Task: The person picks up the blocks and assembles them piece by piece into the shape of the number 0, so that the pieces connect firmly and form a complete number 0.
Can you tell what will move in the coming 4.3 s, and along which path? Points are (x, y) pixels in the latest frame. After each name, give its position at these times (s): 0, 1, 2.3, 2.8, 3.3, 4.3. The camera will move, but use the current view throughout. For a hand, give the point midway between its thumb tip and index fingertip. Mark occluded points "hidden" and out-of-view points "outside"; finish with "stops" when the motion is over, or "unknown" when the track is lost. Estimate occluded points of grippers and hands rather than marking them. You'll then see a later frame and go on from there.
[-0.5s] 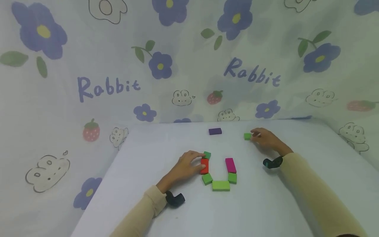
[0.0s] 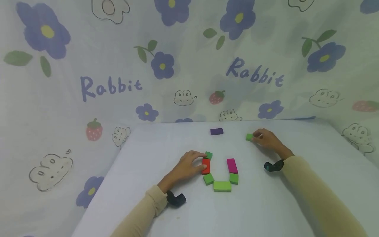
small green cube block: (249, 137) (234, 143) (227, 155) stops
right hand: (248, 137) (232, 144) (224, 155) (224, 155) (225, 152) (217, 133)

